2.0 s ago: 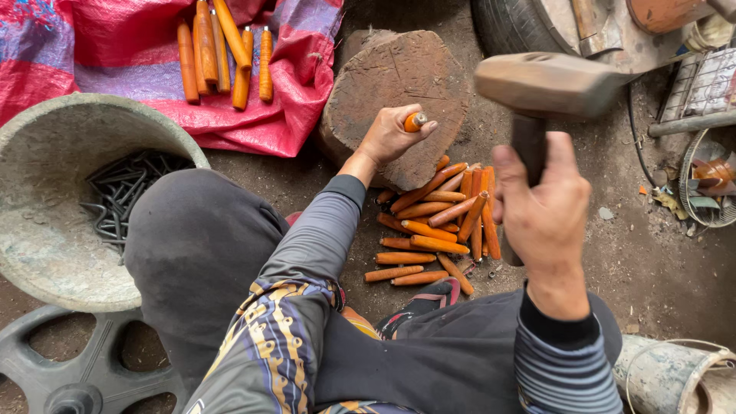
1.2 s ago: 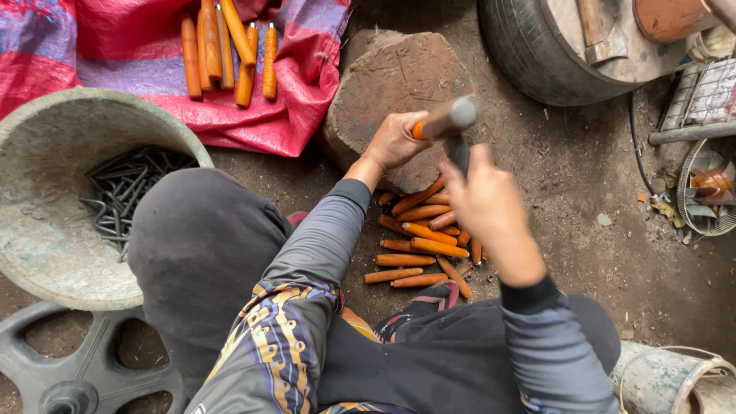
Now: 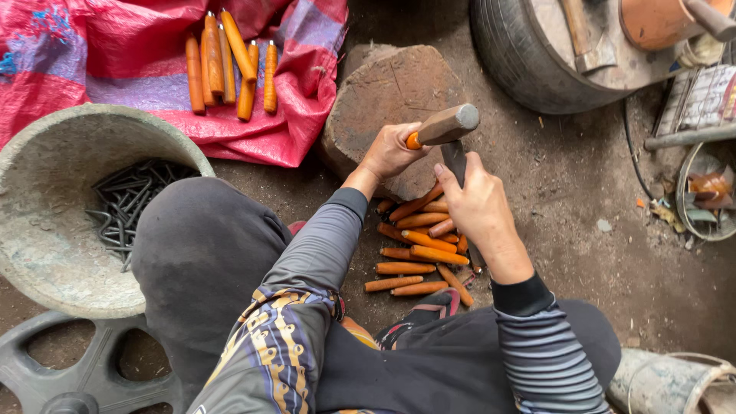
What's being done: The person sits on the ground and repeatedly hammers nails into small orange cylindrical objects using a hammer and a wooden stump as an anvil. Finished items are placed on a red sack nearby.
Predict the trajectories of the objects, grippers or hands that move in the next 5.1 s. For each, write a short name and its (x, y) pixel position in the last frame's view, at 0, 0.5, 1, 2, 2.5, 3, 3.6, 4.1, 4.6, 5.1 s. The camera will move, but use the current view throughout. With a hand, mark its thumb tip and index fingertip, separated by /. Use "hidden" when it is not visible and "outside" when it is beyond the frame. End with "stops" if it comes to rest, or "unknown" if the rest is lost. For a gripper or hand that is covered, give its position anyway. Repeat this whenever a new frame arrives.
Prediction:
short sledge hammer: (451, 144) (453, 141) (500, 151) (468, 146) (464, 149) (424, 149) (372, 138) stops
orange wooden handle: (413, 140) (414, 136) (421, 126) (414, 145) (415, 148) (279, 63) (245, 68) (268, 57) (266, 79) (266, 79)
left hand: (431, 147)/(430, 133) (431, 143)/(428, 131) (440, 132)/(436, 130) (435, 150)/(434, 139) (432, 157)/(424, 147) (295, 78)/(266, 63) (248, 89)/(229, 68) (276, 87)/(263, 80) (410, 179)/(417, 157) (419, 189)/(423, 170)
right hand: (436, 165)/(453, 171) (440, 163)/(458, 167) (480, 172)/(487, 183) (455, 175)/(474, 175) (453, 175)/(466, 185) (416, 166)/(431, 155) (435, 207)/(444, 200) (434, 284)/(432, 284) (432, 277)/(432, 276) (430, 271)/(447, 265)

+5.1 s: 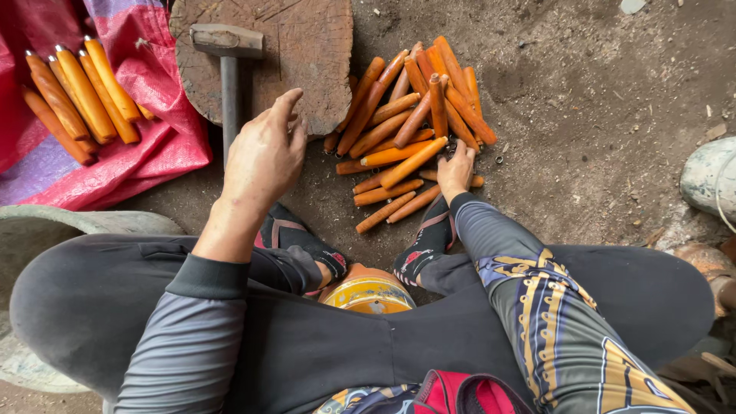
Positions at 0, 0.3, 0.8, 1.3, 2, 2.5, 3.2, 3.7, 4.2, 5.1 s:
orange wooden handle: (414, 162) (414, 162) (424, 155) (405, 159) (389, 171) (377, 174) (353, 166) (354, 105) (369, 108) (369, 156)
small metal ferrule ring: hidden hidden hidden (461, 142) (439, 163) (425, 164) (431, 132) hidden hidden hidden
left hand: (301, 121)/(295, 91) (359, 167)/(351, 160) (418, 172)/(407, 160) (396, 188)/(396, 151) (376, 202)/(379, 166) (367, 208)/(365, 162) (336, 187)/(331, 165) (353, 138)/(334, 113) (363, 138)/(346, 115) (379, 177)/(373, 139)
right hand: (441, 156)/(456, 139) (447, 149)/(454, 142) (454, 138)/(450, 139) (468, 147)/(466, 128) (443, 171)/(442, 147) (426, 182)/(425, 155) (439, 130)/(435, 119) (415, 177)/(418, 181) (396, 205)/(403, 198) (424, 162)/(420, 139)

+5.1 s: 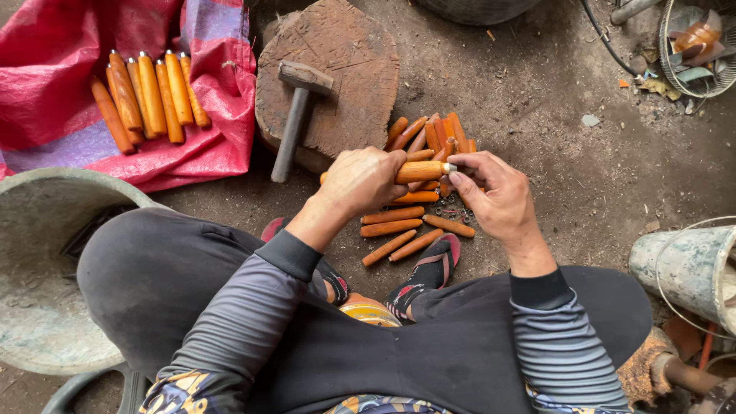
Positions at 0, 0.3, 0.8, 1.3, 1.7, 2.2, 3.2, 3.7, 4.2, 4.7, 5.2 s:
short sledge hammer: (298, 106) (298, 106) (324, 103) (351, 100) (415, 88) (351, 82) (379, 23) (372, 21) (365, 32) (378, 81) (402, 77)
orange wooden handle: (405, 173) (400, 172) (301, 51) (269, 55) (359, 81) (365, 91) (369, 91) (369, 88) (370, 88) (363, 83) (360, 90)
small metal ferrule ring: (450, 169) (444, 170) (320, 14) (269, 34) (368, 73) (372, 76) (379, 83) (379, 80) (381, 80) (371, 69) (370, 82)
left hand: (410, 190)/(409, 161) (407, 187)/(387, 172) (324, 66)/(302, 56) (292, 36)/(289, 52) (381, 81)/(365, 89) (382, 91)/(367, 85) (385, 92)/(370, 87) (384, 91)/(369, 87) (385, 93)/(372, 87) (386, 80)/(370, 76) (377, 90)/(363, 91)
right hand: (455, 177)/(453, 161) (447, 175)/(446, 159) (354, 128)/(351, 131) (371, 150)/(381, 151) (442, 146)/(436, 131) (381, 107)/(387, 122) (416, 78)/(413, 94) (428, 70)/(422, 90) (419, 73)/(424, 102) (414, 106)/(420, 134) (437, 106)/(433, 125)

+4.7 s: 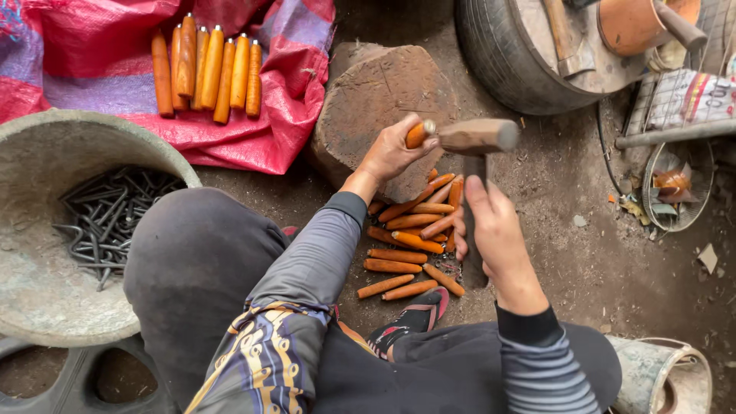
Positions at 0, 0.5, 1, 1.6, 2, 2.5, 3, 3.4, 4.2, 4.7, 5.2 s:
short sledge hammer: (475, 155) (511, 166) (448, 144) (444, 147) (557, 134) (526, 125) (484, 200) (486, 213) (467, 155) (454, 158) (416, 139)
orange wooden handle: (416, 135) (410, 139) (406, 143) (403, 143) (403, 146) (403, 144) (405, 128) (407, 130) (412, 148) (408, 147) (319, 27)
small metal ferrule ring: (429, 127) (423, 136) (420, 138) (416, 141) (414, 143) (416, 141) (415, 115) (413, 124) hidden hidden outside
left hand: (439, 141)/(424, 132) (426, 146)/(412, 141) (419, 152)/(419, 139) (417, 153)/(414, 139) (415, 153)/(408, 144) (415, 152)/(409, 143) (423, 136)/(413, 122) (428, 138)/(415, 130) (429, 158)/(421, 149) (421, 158)/(423, 142) (335, 33)/(306, 30)
right hand: (476, 180)/(467, 202) (506, 190)/(487, 201) (447, 169)/(449, 179) (439, 173)/(459, 171) (515, 152)/(511, 165) (499, 161)/(496, 175) (470, 208)/(456, 220) (471, 224)/(458, 234) (458, 185)/(457, 200) (442, 180)/(443, 192) (406, 159)/(422, 151)

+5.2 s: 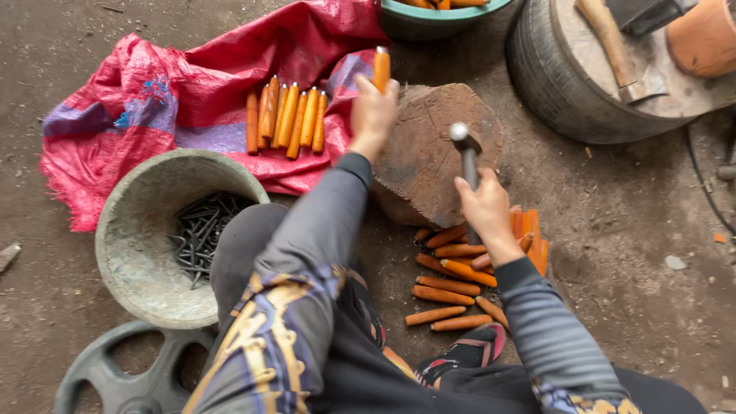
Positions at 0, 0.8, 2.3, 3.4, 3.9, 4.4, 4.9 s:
short sledge hammer: (468, 161) (444, 155) stops
reddish-orange wooden handle: hidden hidden (494, 214) (518, 245) (517, 245) (517, 243) (492, 235)
small metal ferrule ring: hidden hidden hidden (578, 281) (551, 249) (552, 246) (542, 244)
right hand: (460, 182)/(477, 174) (501, 302)/(500, 300) (467, 267)/(466, 267) (581, 280)/(572, 262) (564, 251)/(568, 233) (555, 250)/(554, 235) (536, 244)/(541, 231)

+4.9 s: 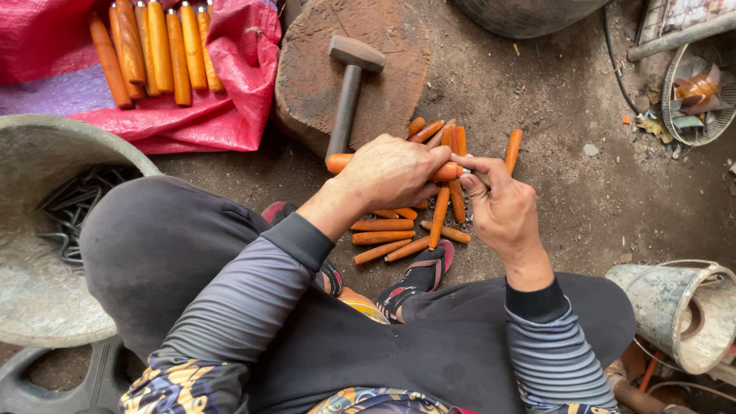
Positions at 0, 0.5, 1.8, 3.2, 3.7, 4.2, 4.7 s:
short sledge hammer: (351, 80) (355, 92) outside (426, 70) (509, 82) (437, 69) (508, 43)
reddish-orange wooden handle: (416, 169) (324, 51) (384, 74) (376, 68) (414, 70) (402, 72) (408, 77)
small metal ferrule ring: (466, 170) (329, 38) (396, 68) (387, 62) (426, 68) (423, 70) (420, 72)
left hand: (434, 188)/(436, 161) (360, 42)/(343, 57) (400, 75)/(387, 74) (402, 67)/(385, 61) (436, 73)/(418, 68) (426, 80)/(416, 70) (426, 79)/(409, 76)
right hand: (459, 172)/(464, 157) (348, 116)/(373, 116) (498, 82)/(510, 92) (431, 117)/(448, 121) (488, 129)/(495, 131) (445, 103)/(468, 96) (469, 94)/(498, 88)

